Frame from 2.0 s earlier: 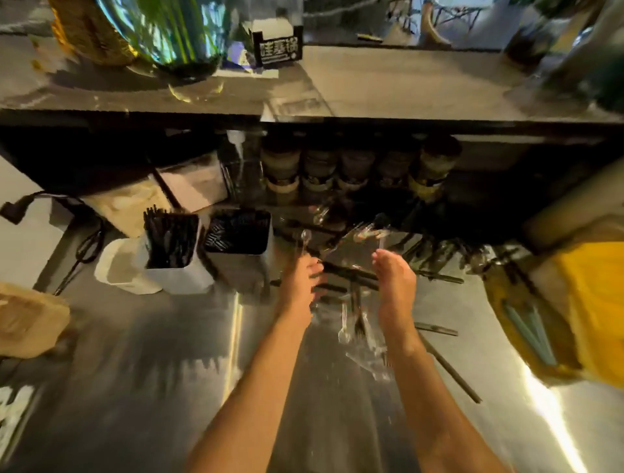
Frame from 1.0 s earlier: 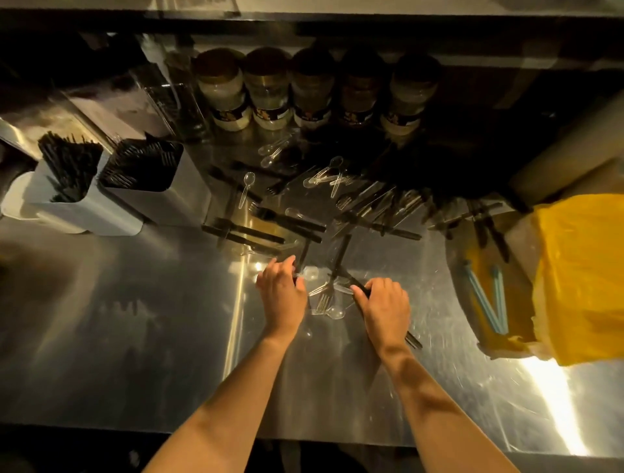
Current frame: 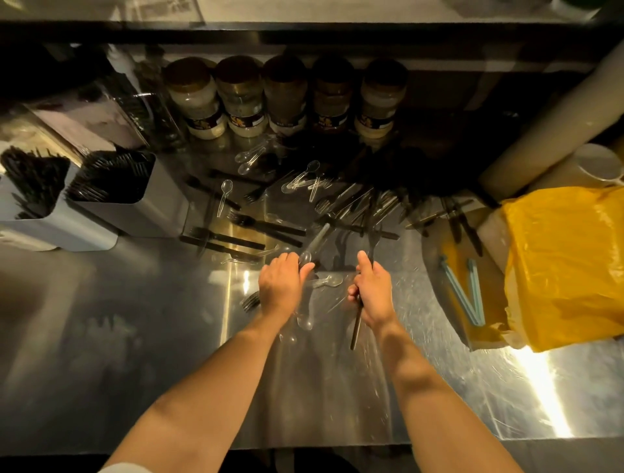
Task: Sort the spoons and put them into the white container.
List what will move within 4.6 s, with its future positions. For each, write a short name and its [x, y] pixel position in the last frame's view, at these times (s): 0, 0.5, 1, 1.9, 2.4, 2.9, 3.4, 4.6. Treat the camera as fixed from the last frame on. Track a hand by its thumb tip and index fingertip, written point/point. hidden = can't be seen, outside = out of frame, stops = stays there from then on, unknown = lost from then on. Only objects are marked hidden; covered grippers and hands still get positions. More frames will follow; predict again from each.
black plastic fork: [365, 288] [329, 249] [221, 229] outside [9, 117] [62, 125] hidden hidden
small bunch of black plastic forks: [288, 265] [279, 218] [236, 224] [141, 198] [148, 197] [136, 197] [137, 198] [68, 195]
left hand: [312, 265]/[295, 273] [279, 199]/[273, 212] [174, 197]/[178, 188] outside/[9, 184] [5, 152]/[37, 175] [2, 160]/[18, 171] outside/[22, 150] outside
right hand: [359, 254]/[355, 269] [324, 225]/[317, 220] [233, 197]/[205, 221] [27, 79]/[9, 67] [48, 89]/[31, 79] [96, 101]/[85, 103] [82, 162]/[88, 145] outside

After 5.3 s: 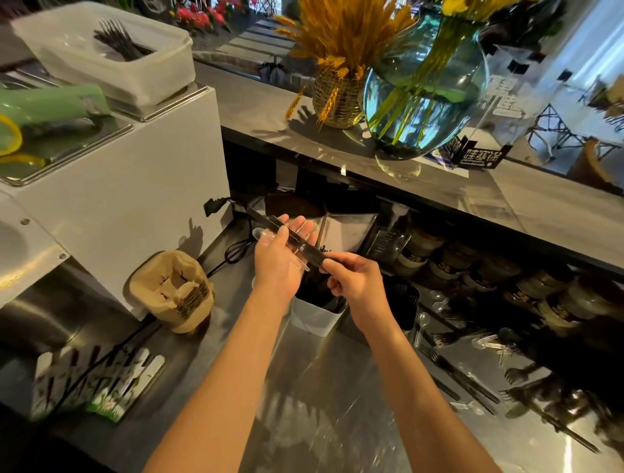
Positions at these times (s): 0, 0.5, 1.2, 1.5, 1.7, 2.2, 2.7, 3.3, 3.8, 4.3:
small bunch of black plastic forks: [294, 240] [321, 238] [368, 250] [450, 272] [454, 288] hidden hidden hidden hidden hidden
clear plastic spoon: [265, 237] [249, 236] [304, 245] [326, 248] [320, 247] [303, 244] [286, 241] hidden hidden hidden
left hand: [284, 228]/[291, 217] [264, 231]/[274, 222] [322, 252]/[333, 251] [346, 249]/[352, 256] [357, 239]/[371, 255] [357, 241]/[374, 254] [288, 235]/[296, 238] [289, 235]/[302, 239] [384, 260]/[392, 260] [406, 271]/[407, 262]
right hand: [325, 262]/[320, 257] [350, 243]/[345, 235] [394, 239]/[389, 234] [460, 246]/[461, 247] [458, 249]/[461, 269] [411, 276]/[409, 273] [368, 249]/[357, 242] [361, 241]/[343, 238] [394, 282]/[391, 272] [464, 297]/[443, 280]

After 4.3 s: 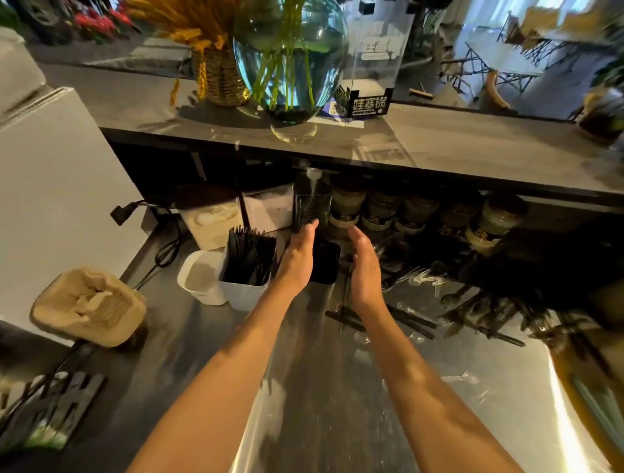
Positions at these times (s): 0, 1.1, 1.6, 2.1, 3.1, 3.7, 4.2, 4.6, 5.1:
bunch of black plastic cutlery: hidden hidden hidden hidden [411, 321] [442, 309] [481, 322] [531, 327] [552, 304]
left hand: [310, 227]/[317, 219] [308, 225]/[307, 226] [315, 238]/[313, 232] [348, 248]/[333, 228] [394, 329]/[389, 306] [382, 323]/[375, 310] [380, 318]/[376, 312] [456, 302]/[433, 282] [493, 288]/[480, 280]
right hand: [358, 236]/[348, 228] [380, 238]/[370, 226] [375, 236]/[366, 225] [407, 256]/[394, 247] [413, 326]/[408, 317] [449, 322]/[441, 313] [481, 331]/[475, 322] [520, 334]/[511, 345] [552, 324]/[549, 314]

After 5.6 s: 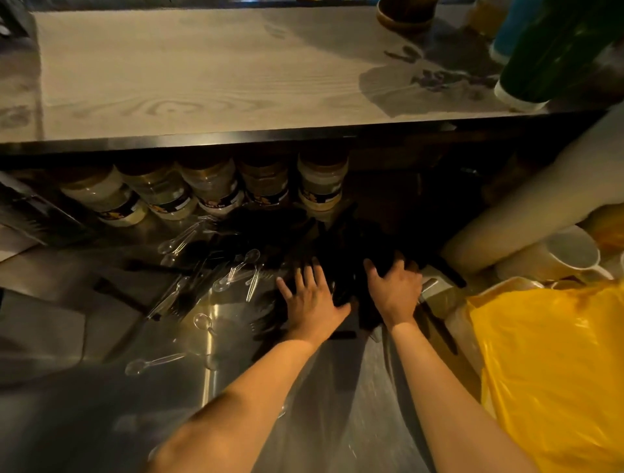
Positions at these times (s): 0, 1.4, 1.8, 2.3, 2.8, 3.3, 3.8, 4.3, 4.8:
bunch of black plastic cutlery: [378, 268] [366, 294] [360, 308] [347, 311] [356, 320] [286, 367] [205, 359] [169, 397] [114, 413]
bundle of black plastic forks and knives: [312, 297] [281, 306] [278, 305] [266, 273] [245, 333] [218, 380] [125, 417] outside outside
left hand: [350, 299]/[313, 259] [295, 307]/[282, 292] [293, 302]/[284, 295] [289, 271]/[267, 246] [259, 353]/[233, 345] [225, 395]/[216, 393] [141, 429]/[119, 427] [66, 408]/[44, 411] outside
right hand: [370, 260]/[398, 257] [356, 287]/[361, 287] [354, 293]/[344, 301] [337, 287]/[334, 299] [356, 281]/[346, 289] [273, 324]/[257, 336] [180, 340]/[169, 359] [155, 357]/[138, 383] [106, 373]/[87, 402]

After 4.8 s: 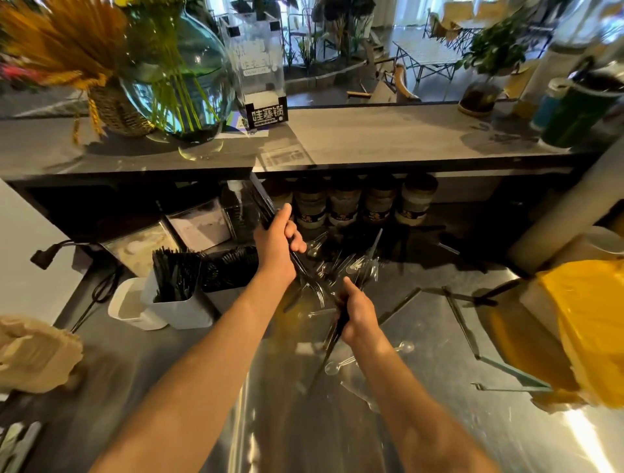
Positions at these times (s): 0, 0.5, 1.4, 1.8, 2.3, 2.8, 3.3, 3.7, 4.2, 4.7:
bunch of black plastic cutlery: [349, 300] [348, 285] [358, 292] [416, 221] [382, 238] [345, 240] [308, 301] [285, 308] [268, 294] [260, 232]
bundle of black plastic forks and knives: [283, 234] [304, 247] [286, 246] [292, 286] [311, 290] [282, 280] [237, 236] [242, 263] [215, 267] [214, 287]
left hand: [290, 207]/[288, 221] [315, 229]/[311, 234] [304, 238]/[300, 254] [306, 265]/[307, 275] [319, 267]/[336, 276] [292, 262]/[301, 265] [256, 225]/[260, 222] [259, 258]/[265, 254] [229, 255]/[233, 252] [222, 272]/[229, 271]
right hand: [341, 280]/[337, 291] [335, 269]/[326, 271] [356, 276]/[354, 277] [407, 205]/[401, 215] [367, 226]/[365, 227] [327, 236]/[337, 257] [291, 308]/[302, 320] [253, 301]/[270, 310] [239, 267]/[255, 281] [261, 197]/[259, 223]

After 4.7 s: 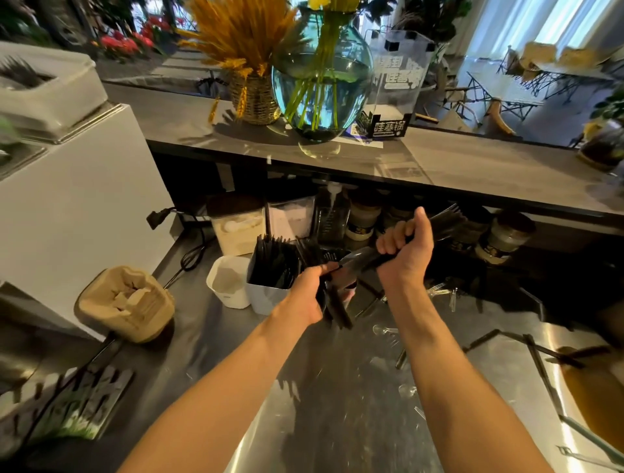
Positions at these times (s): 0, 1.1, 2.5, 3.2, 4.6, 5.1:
bunch of black plastic cutlery: [402, 244] [322, 245] [327, 232] hidden hidden hidden
bundle of black plastic forks and knives: [324, 285] [291, 274] [298, 262] [272, 254] [290, 270] [285, 263]
few black plastic forks: hidden hidden hidden hidden [322, 235] [332, 243]
left hand: [333, 271]/[342, 272] [312, 260]/[315, 270] [314, 267]/[316, 267] [286, 247]/[294, 242] [307, 250]/[319, 254] [301, 252]/[312, 248]
right hand: [409, 211]/[405, 236] [309, 227]/[307, 244] [327, 217]/[316, 224] [383, 187]/[370, 191] [315, 225]/[302, 232] [326, 220]/[323, 219]

